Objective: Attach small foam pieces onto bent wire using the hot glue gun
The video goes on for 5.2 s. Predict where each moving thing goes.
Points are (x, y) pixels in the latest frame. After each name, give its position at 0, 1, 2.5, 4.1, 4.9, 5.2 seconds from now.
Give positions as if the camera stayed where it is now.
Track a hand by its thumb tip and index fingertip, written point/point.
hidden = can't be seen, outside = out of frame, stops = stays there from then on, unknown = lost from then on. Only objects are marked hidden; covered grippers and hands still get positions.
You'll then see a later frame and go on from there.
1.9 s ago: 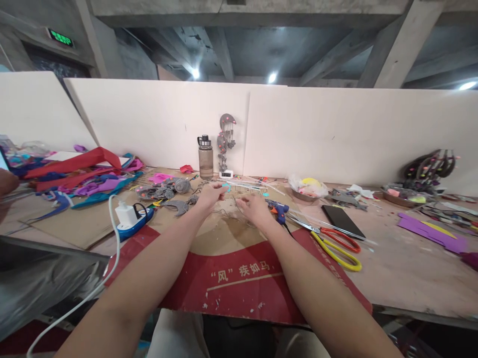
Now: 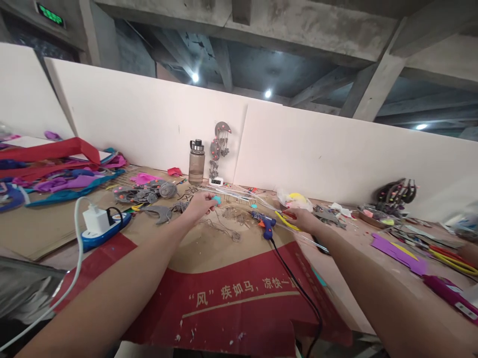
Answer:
blue hot glue gun: (265, 223) (260, 223) hidden hidden (242, 218) (242, 218)
right hand: (286, 219)/(283, 214) (260, 219)/(267, 227) unknown

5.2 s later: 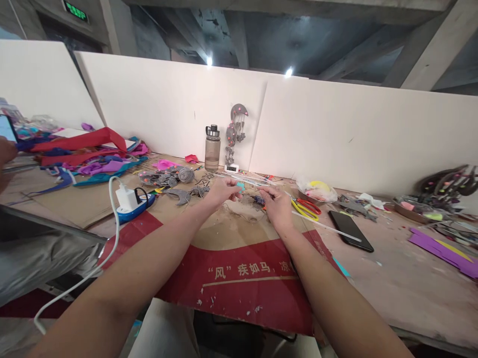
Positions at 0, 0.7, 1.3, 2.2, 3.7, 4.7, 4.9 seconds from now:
turquoise foam piece on bent wire: (240, 186) (246, 195) (253, 193) (250, 195) (251, 198) stops
left hand: (244, 189)/(241, 189) (250, 198)/(247, 198) (256, 194)/(250, 196) stops

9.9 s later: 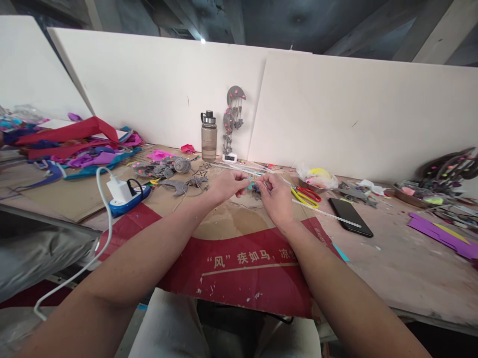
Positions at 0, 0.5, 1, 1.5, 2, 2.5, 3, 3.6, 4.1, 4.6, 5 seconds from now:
turquoise foam piece on bent wire: (252, 186) (251, 187) (251, 187) (252, 188) (250, 189) (250, 192) (249, 189) (249, 189) (251, 191) (249, 191) (238, 181)
left hand: (251, 182)/(248, 189) (253, 183)/(250, 185) (254, 182)/(251, 184) (256, 184)/(253, 187) (251, 183)/(254, 185) (250, 188)/(251, 190) (249, 184)/(249, 186) (251, 185)/(251, 187) (256, 186)/(254, 187) (255, 186)/(252, 189) (239, 175)/(238, 177)

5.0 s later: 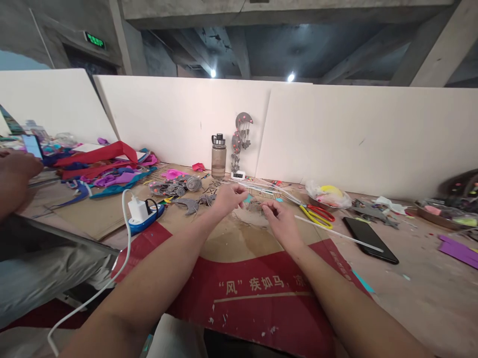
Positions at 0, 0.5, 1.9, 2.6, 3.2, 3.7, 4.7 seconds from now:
blue hot glue gun: (273, 211) (273, 211) hidden (286, 189) (281, 192) stops
turquoise foam piece on bent wire: (248, 200) (230, 180) (247, 188) stops
left hand: (248, 194)/(247, 196) (229, 176)/(228, 178) (248, 183)/(246, 185) stops
right hand: (264, 205)/(261, 207) (255, 212)/(252, 221) unknown

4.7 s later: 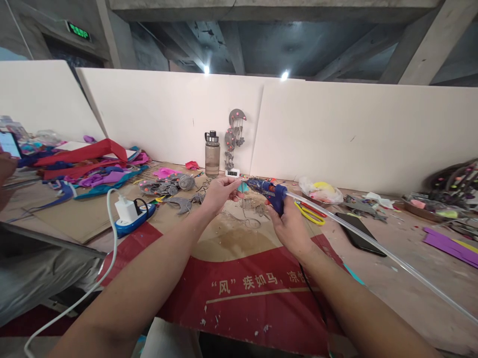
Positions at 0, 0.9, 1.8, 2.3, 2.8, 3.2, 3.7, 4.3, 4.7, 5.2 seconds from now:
blue hot glue gun: (271, 191) (271, 191) (271, 192) (271, 192) (281, 191) (271, 210) (282, 211) (282, 211) hidden hidden
turquoise foam piece on bent wire: (243, 187) (243, 187) (244, 187) (244, 187) (243, 187) (247, 189) (248, 188) (250, 190) stops
left hand: (244, 181)/(241, 185) (244, 181)/(242, 186) (244, 181)/(242, 185) (244, 181)/(242, 186) (243, 180)/(241, 185) (247, 185)/(245, 188) (245, 186)/(246, 188) (251, 188)/(248, 189) (252, 188)/(249, 191) (253, 190)/(250, 193)
right hand: (268, 205)/(271, 192) (268, 205)/(271, 192) (268, 205)/(272, 192) (268, 205)/(272, 192) (272, 205)/(278, 201) (275, 211)/(281, 214) (246, 191)/(258, 187) (255, 192)/(255, 193) stops

